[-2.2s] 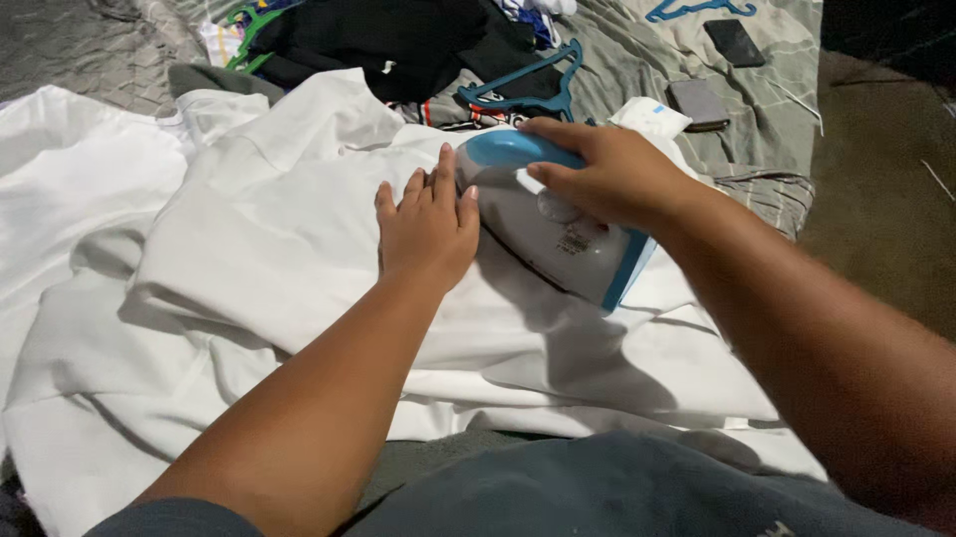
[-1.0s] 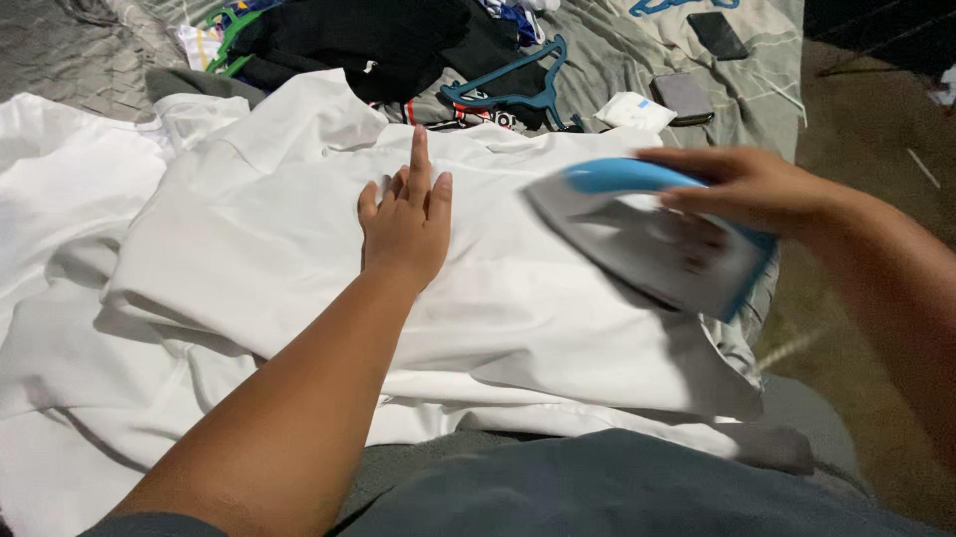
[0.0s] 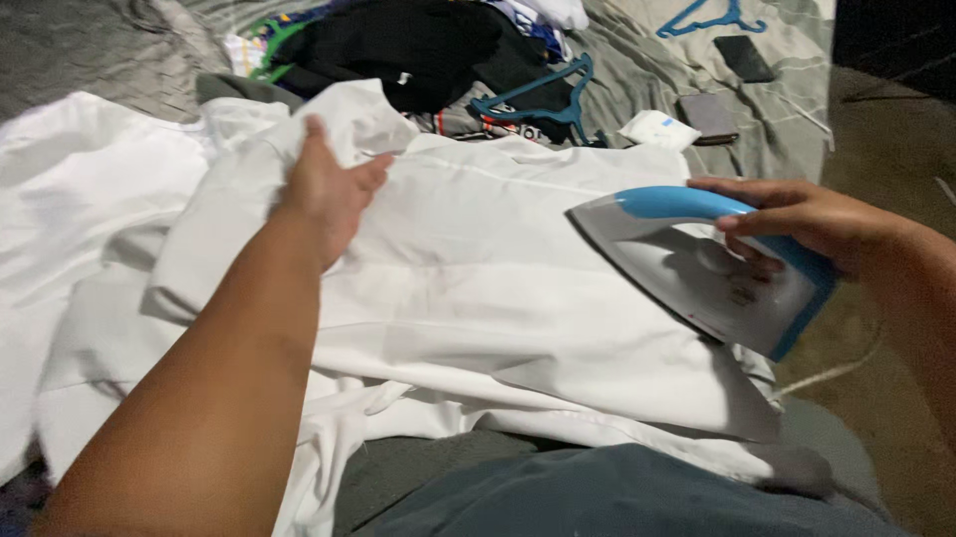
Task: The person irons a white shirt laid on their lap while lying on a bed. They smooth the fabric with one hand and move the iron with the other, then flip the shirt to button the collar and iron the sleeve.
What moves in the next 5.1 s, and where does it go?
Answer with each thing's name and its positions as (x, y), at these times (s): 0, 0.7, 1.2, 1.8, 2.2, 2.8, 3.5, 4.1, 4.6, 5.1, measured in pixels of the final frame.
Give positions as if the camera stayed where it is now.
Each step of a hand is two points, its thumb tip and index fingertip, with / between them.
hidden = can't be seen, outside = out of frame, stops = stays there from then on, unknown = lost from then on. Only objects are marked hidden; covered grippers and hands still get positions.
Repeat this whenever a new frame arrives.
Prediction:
blue and white iron: (705, 265) (544, 265) (447, 234) (453, 209) (504, 246) (531, 195) (441, 282) (702, 248) (475, 267) (729, 266)
left hand: (302, 118)/(321, 134) (297, 127)/(318, 142) (304, 132)/(323, 138) (317, 127)/(334, 134) (317, 127)/(337, 139) (318, 124)/(345, 137) (316, 125)/(339, 138) (324, 122)/(350, 141) (346, 137)/(355, 141) (354, 141)/(367, 147)
right hand: (715, 228)/(691, 186) (533, 239)/(508, 191) (415, 205)/(398, 157) (414, 163)/(410, 122) (472, 200)/(478, 157) (509, 145)/(505, 111) (418, 242)/(414, 178) (701, 182)/(714, 150) (451, 228)/(456, 165) (737, 209)/(752, 179)

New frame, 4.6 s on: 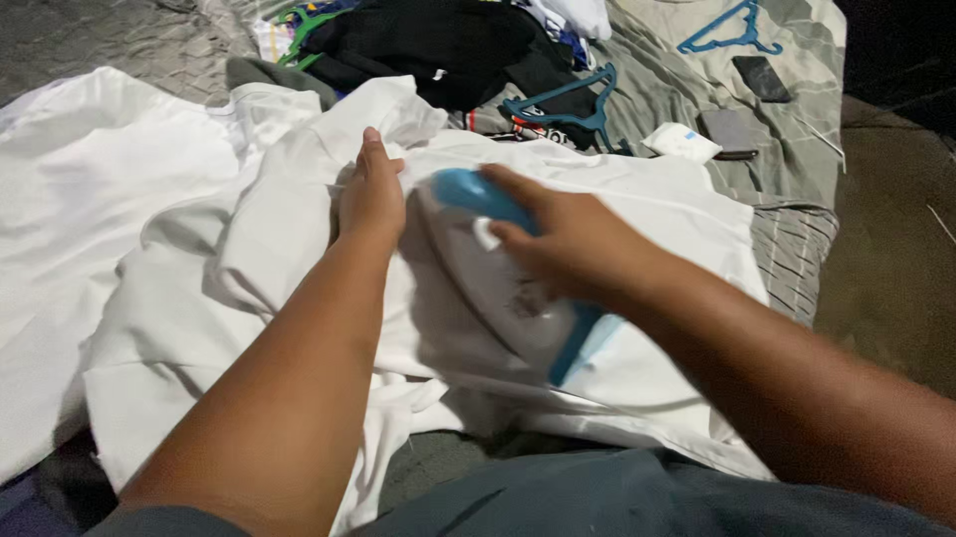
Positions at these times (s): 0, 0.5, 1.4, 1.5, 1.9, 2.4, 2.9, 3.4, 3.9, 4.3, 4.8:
blue and white iron: (511, 276) (747, 282) (819, 328) (807, 296) (668, 296) (673, 314) (651, 256) (732, 286) (642, 251) (677, 312) (704, 310)
left hand: (370, 135)/(373, 139) (381, 140)/(387, 146) (465, 201)/(439, 165) (531, 216)/(512, 178) (574, 253)/(568, 209) stops
right hand: (490, 236)/(493, 172) (759, 228)/(770, 198) (821, 282)/(850, 251) (825, 252)/(851, 219) (660, 244)/(666, 200) (664, 267)/(671, 214) (653, 212)/(658, 163) (748, 240)/(753, 208) (651, 206)/(659, 160) (684, 266)/(703, 221) (717, 266)/(733, 218)

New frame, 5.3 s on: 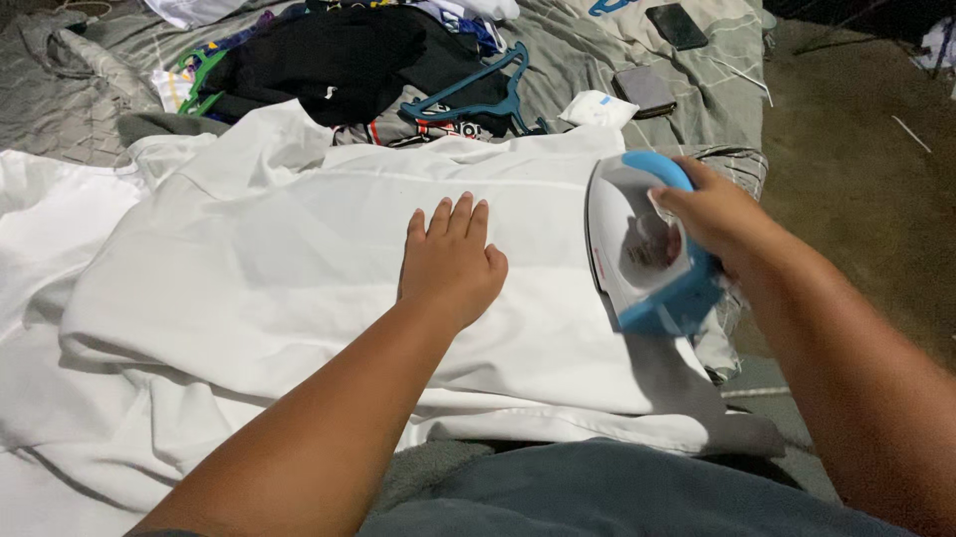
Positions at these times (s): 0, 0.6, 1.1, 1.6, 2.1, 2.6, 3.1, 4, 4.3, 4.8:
blue and white iron: (651, 243) (667, 246) (740, 273) (530, 211) (632, 208) (502, 192) (572, 241) (629, 254) (497, 263) (676, 261)
left hand: (489, 250)/(479, 204) (488, 253)/(478, 206) (488, 230)/(470, 183) (427, 191)/(398, 156) (410, 193)/(381, 159) (406, 197)/(381, 163) (414, 202)/(391, 163) (391, 198)/(370, 164) (382, 200)/(361, 169) (456, 225)/(440, 196)
right hand: (654, 194)/(666, 161) (669, 198)/(672, 177) (742, 236)/(757, 183) (491, 187)/(468, 136) (645, 201)/(609, 136) (501, 173)/(452, 125) (567, 235)/(524, 173) (643, 250)/(606, 191) (490, 244)/(446, 179) (692, 244)/(694, 196)

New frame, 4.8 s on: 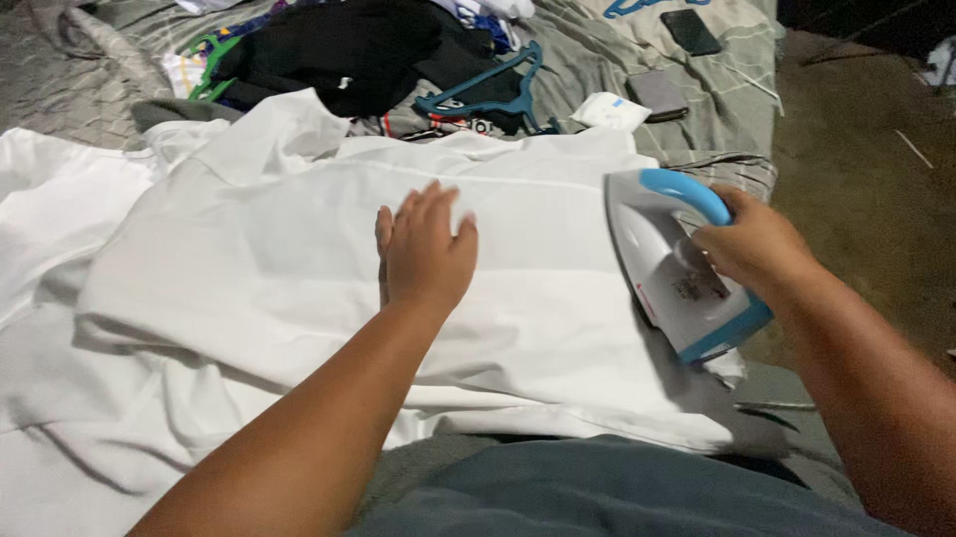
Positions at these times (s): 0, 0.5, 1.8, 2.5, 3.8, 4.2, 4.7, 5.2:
blue and white iron: (684, 263) (742, 244) (735, 177) (735, 177) (790, 213) (647, 137) (413, 214) (476, 231)
white shirt: (347, 295) (347, 295) (403, 276) (417, 293) (391, 321) (365, 302) (321, 323) (321, 323)
left hand: (470, 221)/(454, 192) (516, 305)/(519, 254) (165, 114)/(148, 96) (210, 183)/(211, 180) (404, 308)/(407, 268) (361, 203)/(367, 199) (239, 121)/(282, 126) (229, 127)/(273, 138)
right hand: (701, 246)/(703, 199) (743, 214)/(758, 207) (720, 181)/(734, 158) (763, 210)/(764, 191) (795, 186)/(805, 187) (692, 121)/(689, 89) (425, 189)/(386, 132) (491, 207)/(460, 145)

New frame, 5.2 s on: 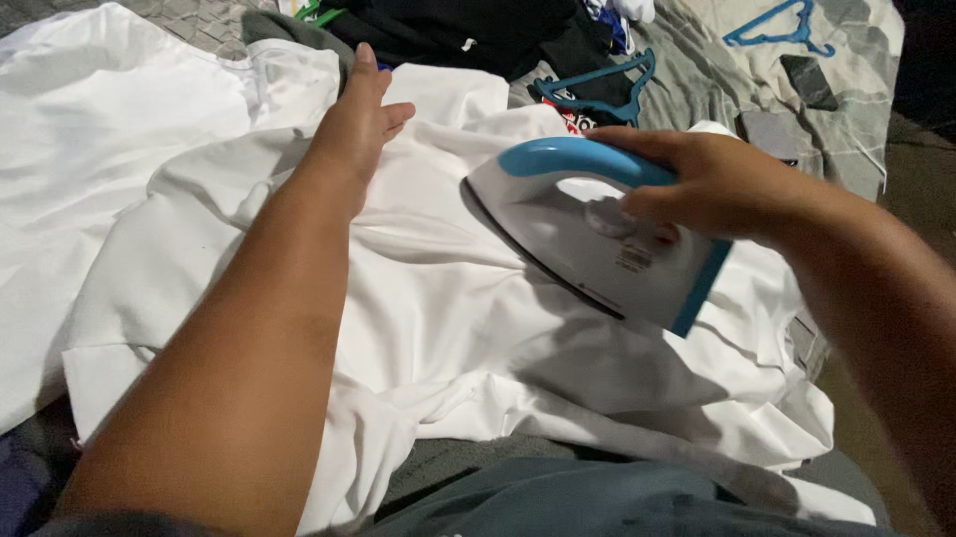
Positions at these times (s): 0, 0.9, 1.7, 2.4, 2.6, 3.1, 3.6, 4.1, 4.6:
blue and white iron: (600, 234) (523, 216) (518, 261) (521, 213) (571, 255) (542, 232) (497, 233) (531, 237) (570, 248)
left hand: (365, 52)/(387, 74) (347, 48)/(384, 76) (342, 46)/(383, 77) (353, 50)/(387, 77) (363, 52)/(391, 81) (355, 49)/(389, 77) (356, 48)/(388, 81) (369, 55)/(395, 84) (362, 49)/(392, 81)
right hand: (628, 213)/(604, 137) (546, 204)/(497, 121) (549, 267)/(497, 167) (528, 206)/(513, 111) (574, 244)/(553, 152) (570, 224)/(539, 135) (508, 229)/(472, 135) (541, 222)/(536, 133) (584, 229)/(569, 135)

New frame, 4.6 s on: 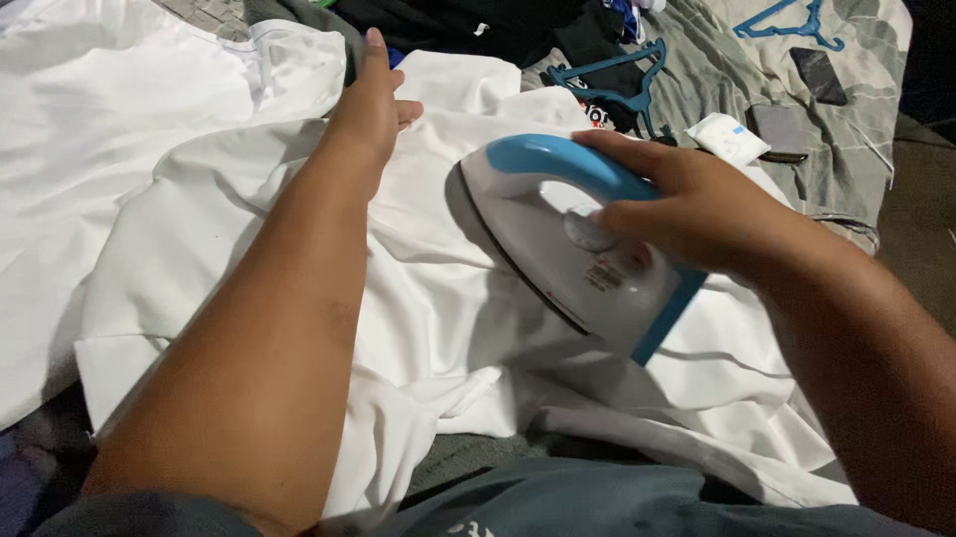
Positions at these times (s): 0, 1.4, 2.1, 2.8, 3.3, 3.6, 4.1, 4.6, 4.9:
blue and white iron: (580, 243) (606, 210) (541, 224) (496, 264) (509, 255) (584, 277) (508, 258) (514, 238) (548, 275)
right hand: (595, 224)/(581, 131) (628, 188)/(612, 108) (572, 222)/(526, 133) (528, 257)/(479, 168) (513, 244)/(494, 148) (587, 265)/(555, 174) (510, 250)/(509, 153) (515, 218)/(509, 127) (536, 255)/(534, 163)

